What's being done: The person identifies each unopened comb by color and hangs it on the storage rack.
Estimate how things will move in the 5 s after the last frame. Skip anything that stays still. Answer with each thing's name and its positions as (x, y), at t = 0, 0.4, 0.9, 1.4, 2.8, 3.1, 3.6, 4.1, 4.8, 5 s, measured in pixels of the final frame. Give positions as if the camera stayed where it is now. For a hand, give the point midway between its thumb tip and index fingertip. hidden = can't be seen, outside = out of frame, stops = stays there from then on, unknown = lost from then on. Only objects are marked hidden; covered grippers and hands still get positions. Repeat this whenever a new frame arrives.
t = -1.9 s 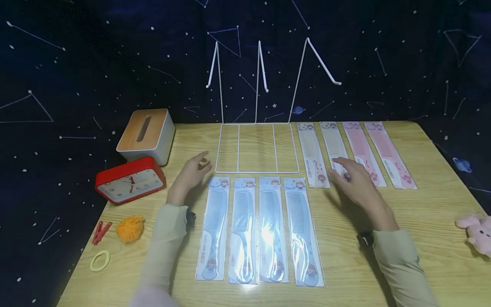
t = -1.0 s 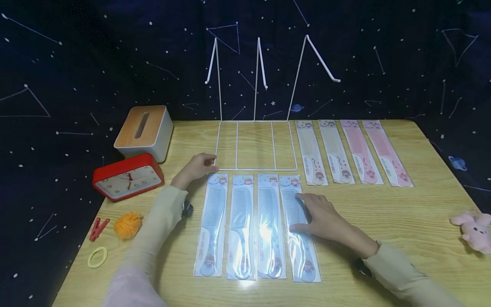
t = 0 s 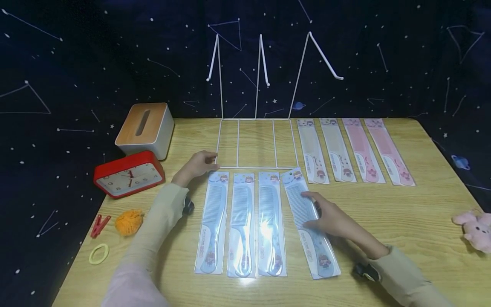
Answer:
packaged blue comb: (310, 223) (292, 183) (235, 135) (227, 123) (218, 93) stops
packaged blue comb: (271, 223) (271, 223) (271, 223) (271, 223) (271, 223) (271, 223) (270, 224) (276, 223) (284, 211) (274, 189)
right hand: (308, 207) (297, 177) (243, 135) (234, 120) (253, 127) (266, 163) (269, 208) (274, 214) (284, 203) (278, 185)

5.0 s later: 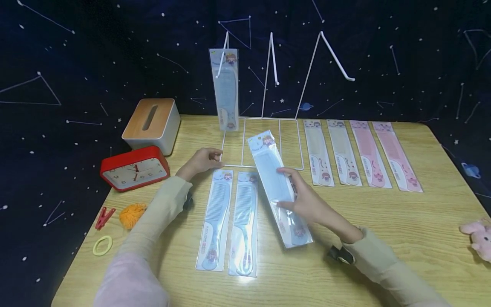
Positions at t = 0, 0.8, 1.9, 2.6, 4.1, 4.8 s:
packaged blue comb: (279, 189) (246, 127) (224, 91) (225, 60) stops
packaged blue comb: (245, 223) (245, 223) (245, 223) (245, 223) (272, 223) (264, 188)
right hand: (283, 186) (254, 131) (241, 117) (253, 182) (268, 207) (265, 174)

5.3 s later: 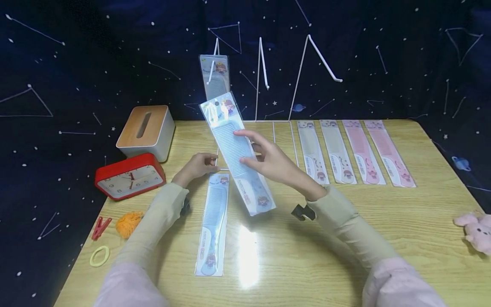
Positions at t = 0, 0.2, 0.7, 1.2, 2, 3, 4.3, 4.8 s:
packaged blue comb: (238, 154) (233, 144) (232, 136) (224, 120) (216, 109) stops
packaged blue comb: (213, 224) (213, 224) (213, 224) (213, 224) (213, 224) (213, 224) (246, 222) (242, 183)
right hand: (244, 147) (238, 136) (235, 126) (230, 115) (233, 122) (220, 207) (240, 211) (242, 176)

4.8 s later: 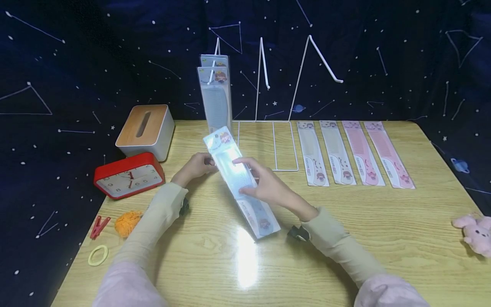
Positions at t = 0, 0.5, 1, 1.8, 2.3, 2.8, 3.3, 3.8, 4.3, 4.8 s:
packaged blue comb: (242, 183) (231, 138) (224, 124) (217, 107) stops
right hand: (242, 176) (235, 136) (228, 124) (235, 122) (258, 133) (315, 145) (370, 146) (392, 152) (392, 157) (396, 158)

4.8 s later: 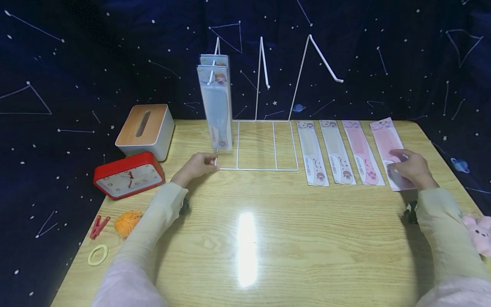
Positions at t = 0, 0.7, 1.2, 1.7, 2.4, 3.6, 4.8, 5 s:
packaged pink comb: (393, 153) (374, 141) (330, 144) (301, 136) (287, 130) (259, 94) stops
right hand: (395, 158) (383, 146) (343, 157) (321, 158) (305, 148) (276, 125) (361, 141) (363, 149)

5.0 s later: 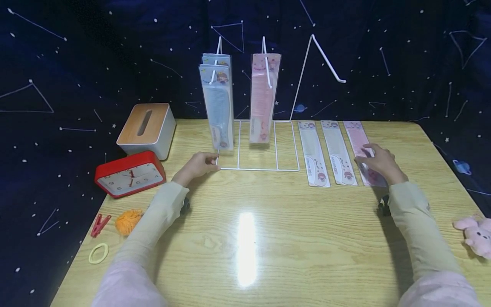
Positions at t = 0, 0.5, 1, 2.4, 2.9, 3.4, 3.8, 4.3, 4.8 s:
packaged pink comb: (364, 153) (363, 154) (367, 154) (313, 141) (298, 131) (286, 125) (271, 117) (264, 108) (264, 106)
right hand: (364, 150) (365, 155) (369, 155) (329, 159) (314, 149) (298, 141) (281, 135) (273, 128) (275, 125)

